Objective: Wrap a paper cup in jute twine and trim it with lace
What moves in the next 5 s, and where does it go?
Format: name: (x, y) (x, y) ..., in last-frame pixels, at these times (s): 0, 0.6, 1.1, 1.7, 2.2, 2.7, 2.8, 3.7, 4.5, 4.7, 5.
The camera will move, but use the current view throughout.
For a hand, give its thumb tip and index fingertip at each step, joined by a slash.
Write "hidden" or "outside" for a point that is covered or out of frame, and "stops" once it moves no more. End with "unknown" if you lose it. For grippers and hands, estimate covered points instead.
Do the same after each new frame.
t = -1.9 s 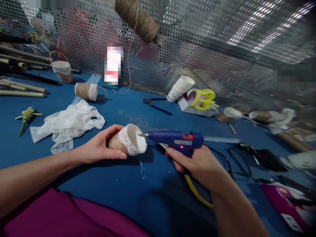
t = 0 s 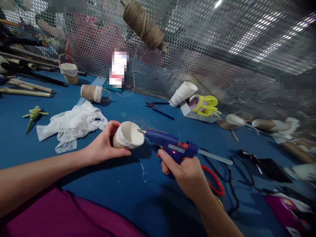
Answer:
paper cup wrapped in twine and lace: (128, 136) (130, 139) (129, 137) (127, 136) (127, 137) (129, 141) (129, 140) (131, 144) (130, 146) stops
blue hot glue gun: (173, 147) (175, 144) (181, 144) (166, 143) (172, 147) (175, 146) (174, 148) (174, 142) (182, 144) (177, 147) (176, 147)
left hand: (131, 152)/(123, 129) (131, 155)/(126, 131) (131, 154)/(127, 128) (130, 156)/(128, 128) (130, 155)/(127, 130) (130, 159)/(130, 134) (130, 158)/(129, 134) (123, 159)/(136, 140) (125, 164)/(135, 138) stops
right hand: (158, 150)/(165, 169) (163, 149)/(168, 167) (165, 149)/(167, 162) (157, 147)/(155, 160) (158, 152)/(165, 172) (163, 152)/(171, 169) (161, 154)/(172, 171) (163, 148)/(163, 158) (168, 151)/(171, 165) stops

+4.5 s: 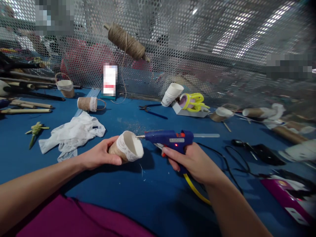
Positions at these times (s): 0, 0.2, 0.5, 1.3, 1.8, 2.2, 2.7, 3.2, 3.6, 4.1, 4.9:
paper cup wrapped in twine and lace: (126, 147) (126, 148) (127, 148) (126, 148) (127, 151) (125, 152) (125, 154) (126, 147) (126, 140) (126, 140) (125, 138)
blue hot glue gun: (172, 140) (168, 143) (167, 143) (162, 141) (171, 138) (168, 142) (169, 142) (171, 141) (174, 135) (164, 140) (165, 141)
left hand: (122, 164)/(131, 141) (121, 162)/(131, 142) (121, 162)/(131, 141) (122, 166)/(132, 142) (119, 163)/(134, 148) (116, 155)/(134, 147) (117, 158)/(134, 147) (125, 161)/(127, 138) (126, 157)/(124, 132) (125, 155)/(125, 131) (127, 154)/(127, 132)
right hand: (160, 148)/(166, 161) (160, 150)/(165, 161) (160, 150)/(166, 161) (154, 148)/(154, 160) (159, 146)/(159, 156) (157, 150)/(160, 159) (158, 151)/(167, 165) (160, 149)/(169, 165) (163, 141)/(163, 152) (155, 146)/(155, 158) (155, 148)/(155, 159)

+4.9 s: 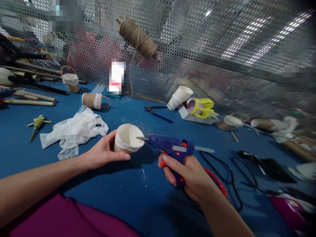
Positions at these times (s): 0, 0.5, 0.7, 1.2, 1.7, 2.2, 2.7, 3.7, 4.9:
paper cup wrapped in twine and lace: (129, 140) (126, 141) (126, 142) (131, 151) (130, 150) (130, 155) (130, 154) (130, 147) (128, 157)
blue hot glue gun: (173, 147) (172, 146) (169, 148) (183, 148) (181, 153) (182, 151) (183, 153) (173, 146) (179, 151)
left hand: (131, 157)/(131, 133) (132, 159)/(130, 136) (132, 160)/(130, 133) (123, 162)/(137, 149) (125, 159)/(136, 144) (126, 166)/(137, 150) (123, 165)/(137, 151) (125, 164)/(136, 140) (119, 152)/(135, 160)
right hand: (161, 154)/(160, 165) (161, 149)/(157, 160) (157, 152)/(154, 163) (169, 151)/(168, 160) (167, 158)/(180, 175) (166, 158)/(178, 174) (167, 160)/(178, 176) (161, 151)/(160, 163) (165, 158)/(172, 171)

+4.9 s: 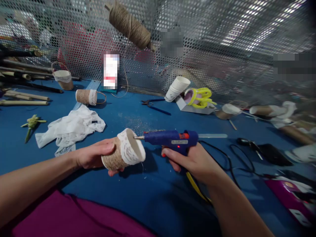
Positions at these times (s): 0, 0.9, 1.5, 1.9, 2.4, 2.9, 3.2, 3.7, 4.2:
paper cup wrapped in twine and lace: (124, 151) (123, 157) (125, 142) (128, 140) (123, 132) (123, 126) (129, 118) (130, 119) (133, 120)
blue hot glue gun: (174, 140) (180, 143) (177, 144) (182, 139) (181, 137) (170, 117) (166, 117) (167, 121) (167, 121)
left hand: (114, 146)/(132, 153) (119, 135)/(125, 169) (117, 134)/(129, 144) (126, 157)/(128, 133) (127, 147)/(119, 124) (128, 137)/(123, 121) (131, 129)/(128, 115) (128, 131)/(126, 114) (128, 129)/(127, 117)
right hand: (162, 150)/(170, 162) (163, 151)/(170, 159) (163, 153)/(177, 169) (166, 147)/(180, 167) (166, 146)/(174, 157) (166, 119)/(166, 126) (165, 123)/(166, 121) (147, 97)/(148, 94) unknown

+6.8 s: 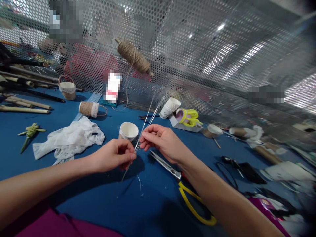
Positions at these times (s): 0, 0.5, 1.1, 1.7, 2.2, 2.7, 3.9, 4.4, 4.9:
bunch of thin metal wires: (140, 138) (137, 123) (139, 134) (146, 135) (184, 97) (167, 110) (170, 110) (181, 112) (179, 116)
left hand: (138, 156)/(132, 157) (135, 143)/(131, 147) (136, 151)/(133, 153) (135, 157)/(132, 159) (140, 236)/(146, 194) (133, 151)/(131, 149) (136, 167)/(134, 168) (135, 166)/(133, 168) (134, 164)/(134, 165)
right hand: (141, 133)/(144, 136) (173, 82)/(171, 83) (150, 99)/(147, 101) (141, 145)/(139, 149) (151, 137)/(150, 139) (143, 137)/(142, 139) (151, 139)/(150, 138) (153, 143)/(154, 142) (154, 141)/(150, 141)

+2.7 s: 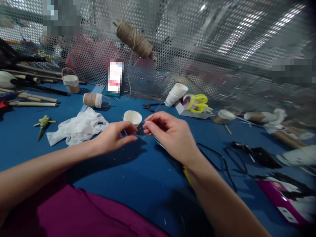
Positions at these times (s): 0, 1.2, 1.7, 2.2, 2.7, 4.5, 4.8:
bunch of thin metal wires: (170, 92) (173, 91) (185, 93) (182, 96) (189, 100) (236, 111) (196, 97)
left hand: (137, 137)/(135, 135) (140, 151)/(138, 152) (140, 150)/(138, 152) (138, 148)/(139, 150) (142, 145)/(141, 143) (108, 139)/(103, 126) (157, 145)/(158, 142)
right hand: (146, 122)/(145, 124) (154, 123)/(152, 123) (156, 127)/(157, 126) (157, 124)/(152, 125) (157, 127)/(154, 128) (206, 114)/(205, 113) (161, 129)/(158, 132)

